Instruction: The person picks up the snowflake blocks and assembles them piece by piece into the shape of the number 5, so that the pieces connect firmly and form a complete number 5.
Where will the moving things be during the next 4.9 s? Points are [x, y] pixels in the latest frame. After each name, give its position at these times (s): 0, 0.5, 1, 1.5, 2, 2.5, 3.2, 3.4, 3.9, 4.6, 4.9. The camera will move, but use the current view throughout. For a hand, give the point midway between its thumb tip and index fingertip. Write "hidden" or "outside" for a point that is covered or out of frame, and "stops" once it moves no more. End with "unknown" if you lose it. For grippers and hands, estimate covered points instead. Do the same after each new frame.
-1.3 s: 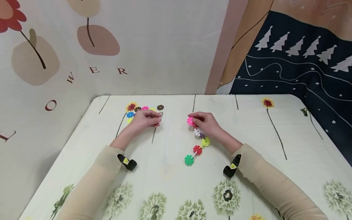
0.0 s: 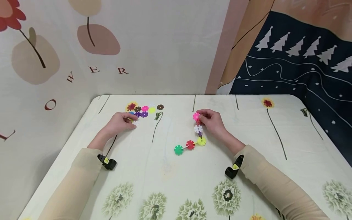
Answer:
snowflake block assembly: [199, 137] [198, 136] [199, 136] [198, 136] [197, 136] [197, 136] [195, 137] [194, 138] [191, 139] stops
white snowflake block: [135, 122] [135, 124] [140, 123] [158, 121] [172, 122] [181, 122] [183, 120] stops
left hand: [132, 123] [131, 124] [135, 121] [151, 120] [165, 121] [174, 120] stops
right hand: [193, 114] [194, 115] [195, 114] [193, 114] [189, 114] [188, 115] [187, 116] stops

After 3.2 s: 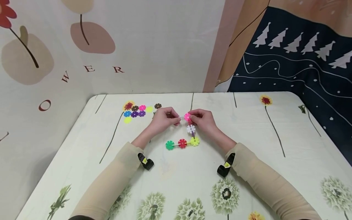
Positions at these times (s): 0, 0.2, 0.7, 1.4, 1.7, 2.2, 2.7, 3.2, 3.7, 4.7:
left hand: [175, 119] [175, 120] [175, 121] [175, 120] [175, 120] [175, 120] [160, 116] [130, 115] [122, 119] [124, 120]

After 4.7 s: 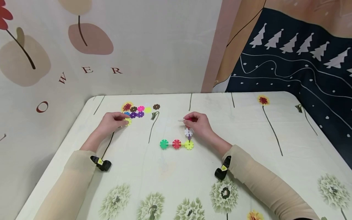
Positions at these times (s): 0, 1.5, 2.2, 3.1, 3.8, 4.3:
yellow snowflake block: [128, 122] [171, 122] [173, 122] stops
left hand: [123, 120] [167, 120] stops

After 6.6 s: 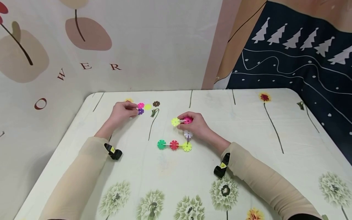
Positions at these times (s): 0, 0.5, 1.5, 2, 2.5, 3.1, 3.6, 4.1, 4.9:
purple snowflake block: [141, 111] [141, 110] [141, 111] [141, 112] [146, 114] [161, 116] [167, 119] stops
left hand: [133, 110] [136, 111] [136, 111] [137, 111] [140, 112] [156, 115] [162, 117] stops

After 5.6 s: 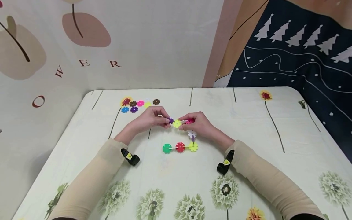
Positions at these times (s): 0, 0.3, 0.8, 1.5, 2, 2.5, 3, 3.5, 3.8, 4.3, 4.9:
blue snowflake block: [125, 109] [125, 109] [125, 109] [125, 109] [125, 109] [125, 109] [125, 109] [125, 109] [125, 109] [126, 111] [132, 116]
left hand: [164, 120] [165, 120] [165, 124] [165, 119] [165, 118] [166, 118] [153, 116] [124, 108] [119, 108] [121, 111] [126, 114]

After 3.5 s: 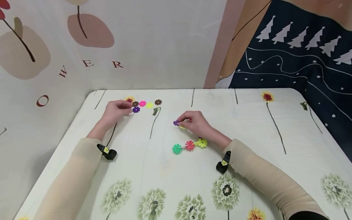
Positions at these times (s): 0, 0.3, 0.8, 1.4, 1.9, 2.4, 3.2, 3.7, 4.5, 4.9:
blue snowflake block: [127, 110] [127, 110] [128, 111] [135, 116] [152, 117] [165, 121] [171, 124] stops
left hand: [126, 108] [121, 108] [123, 111] [129, 114] [146, 115] [159, 120] [165, 122] stops

